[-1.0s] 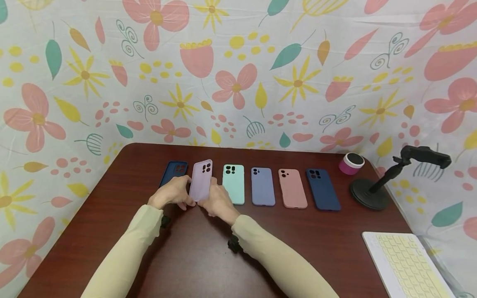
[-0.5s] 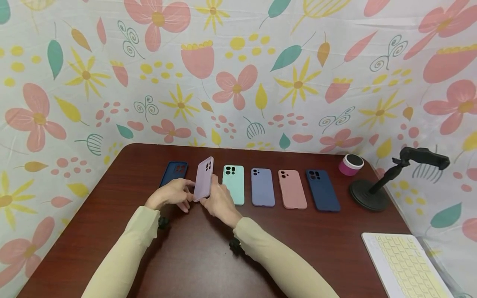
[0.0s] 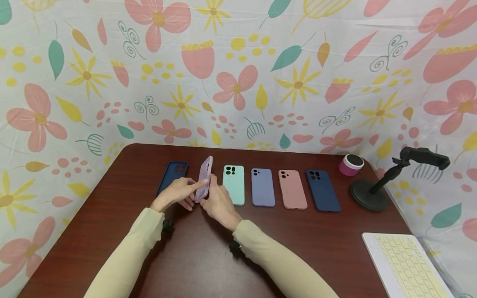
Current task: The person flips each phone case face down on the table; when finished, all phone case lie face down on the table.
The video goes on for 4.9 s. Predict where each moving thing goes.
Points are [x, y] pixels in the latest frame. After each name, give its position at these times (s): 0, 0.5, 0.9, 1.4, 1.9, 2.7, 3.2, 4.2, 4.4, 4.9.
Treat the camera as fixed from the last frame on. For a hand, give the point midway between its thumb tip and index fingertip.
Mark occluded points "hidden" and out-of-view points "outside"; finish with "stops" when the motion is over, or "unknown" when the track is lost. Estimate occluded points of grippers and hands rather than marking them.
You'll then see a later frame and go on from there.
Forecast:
left hand: [210, 185] [211, 186] [203, 179] [199, 181] [197, 186] [200, 191] [200, 191] [166, 185] stops
right hand: [213, 187] [211, 188] [208, 189] [208, 198] [209, 201] [212, 201] [213, 198] [183, 193] stops

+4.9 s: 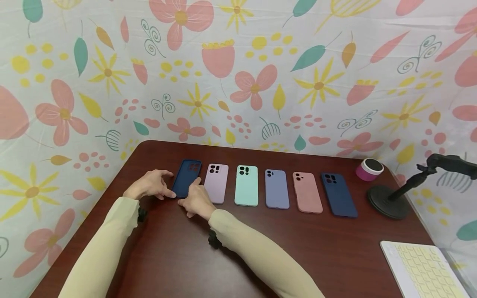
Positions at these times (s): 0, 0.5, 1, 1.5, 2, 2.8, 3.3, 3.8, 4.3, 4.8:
dark blue phone case: [186, 178] [184, 178] [181, 177] [182, 175] [185, 174] [173, 174] [173, 176] [176, 178] stops
right hand: [197, 189] [197, 188] [194, 187] [192, 183] [191, 182] [185, 192] [189, 189] [192, 189] stops

